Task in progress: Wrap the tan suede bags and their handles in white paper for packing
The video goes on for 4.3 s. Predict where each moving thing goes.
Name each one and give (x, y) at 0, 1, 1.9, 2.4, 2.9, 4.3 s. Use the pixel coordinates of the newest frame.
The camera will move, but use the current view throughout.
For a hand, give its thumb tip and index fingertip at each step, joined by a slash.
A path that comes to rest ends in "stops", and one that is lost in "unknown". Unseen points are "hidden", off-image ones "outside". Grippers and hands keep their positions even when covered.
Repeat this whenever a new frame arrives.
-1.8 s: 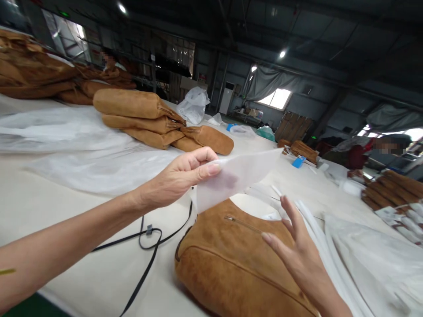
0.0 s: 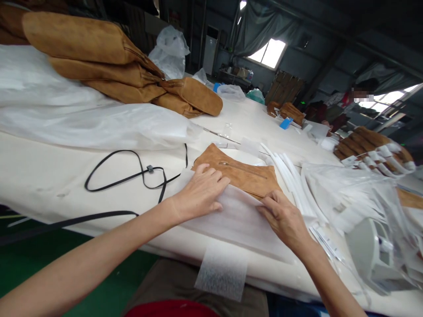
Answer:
wide white packing sheet: (235, 216) (230, 207) (235, 210) (235, 220) (237, 220) (243, 216)
left hand: (219, 205)/(224, 188) (207, 186)/(215, 184) (195, 185)/(206, 186) (193, 191)/(194, 200) (241, 207)/(252, 196) (232, 209)/(248, 198)
right hand: (263, 207)/(261, 210) (267, 205)/(267, 211) (277, 218)/(265, 208) (272, 225)/(258, 218) (270, 226)/(252, 218) (288, 228)/(291, 218)

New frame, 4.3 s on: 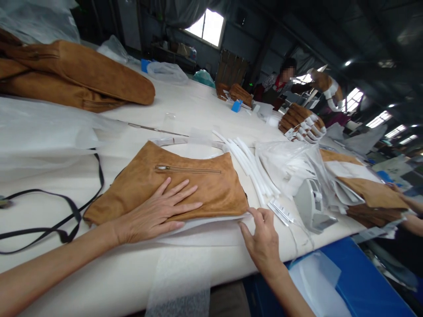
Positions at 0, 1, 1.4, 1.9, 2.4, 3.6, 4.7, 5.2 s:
tan suede bag with zipper: (178, 187) (177, 188) (177, 189) (177, 189) (177, 189) (186, 190) (196, 197) (179, 197)
wide white packing sheet: (195, 232) (194, 234) (194, 234) (194, 234) (194, 234) (191, 235) (180, 248) (180, 248)
left hand: (183, 226)/(201, 205) (182, 242)/(201, 209) (180, 241)/(199, 216) (181, 248)/(202, 213) (175, 237)/(197, 208) (171, 224)/(196, 207) unknown
right hand: (248, 221)/(249, 210) (201, 219)/(198, 197) (201, 221)/(199, 198) (249, 186)/(243, 184) (261, 186)/(258, 184) (229, 225)/(222, 220) (217, 235)/(202, 227) (216, 246)/(203, 230)

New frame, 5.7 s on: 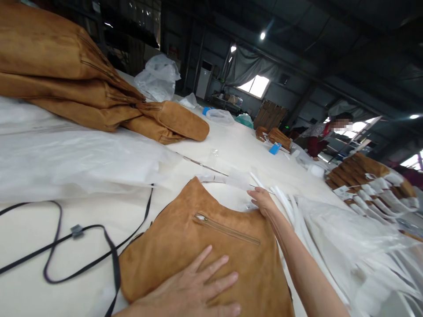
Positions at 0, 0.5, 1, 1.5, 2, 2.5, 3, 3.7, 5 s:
long white wrapping strip: (241, 180) (244, 172) (228, 245) (231, 240) (232, 251) (231, 256) (225, 260) (223, 256) hidden
left hand: outside/(245, 312) outside/(238, 305) outside/(233, 309) (216, 316)/(228, 291) outside/(220, 314) (221, 316)/(219, 316) (223, 280)/(210, 292) (222, 310)/(234, 292) unknown
right hand: (246, 189)/(248, 189) (240, 184)/(244, 183) (234, 279)/(224, 254) (231, 287)/(217, 268) outside outside (235, 270)/(245, 291) (235, 268)/(242, 284) outside

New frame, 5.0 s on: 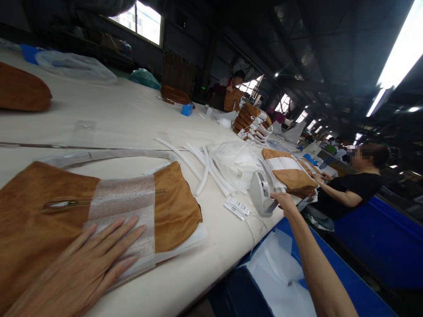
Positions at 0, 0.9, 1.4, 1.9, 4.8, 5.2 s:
piece of clear tape: (271, 195) (271, 222) (151, 248) (123, 224) (136, 221) (136, 221)
piece of clear tape: hidden hidden hidden hidden (272, 224) (206, 226)
right hand: (271, 191)/(271, 196) (272, 217)/(278, 225) (157, 248)/(166, 257) (133, 226)/(141, 229) (272, 215)/(275, 222) (208, 222)/(214, 230)

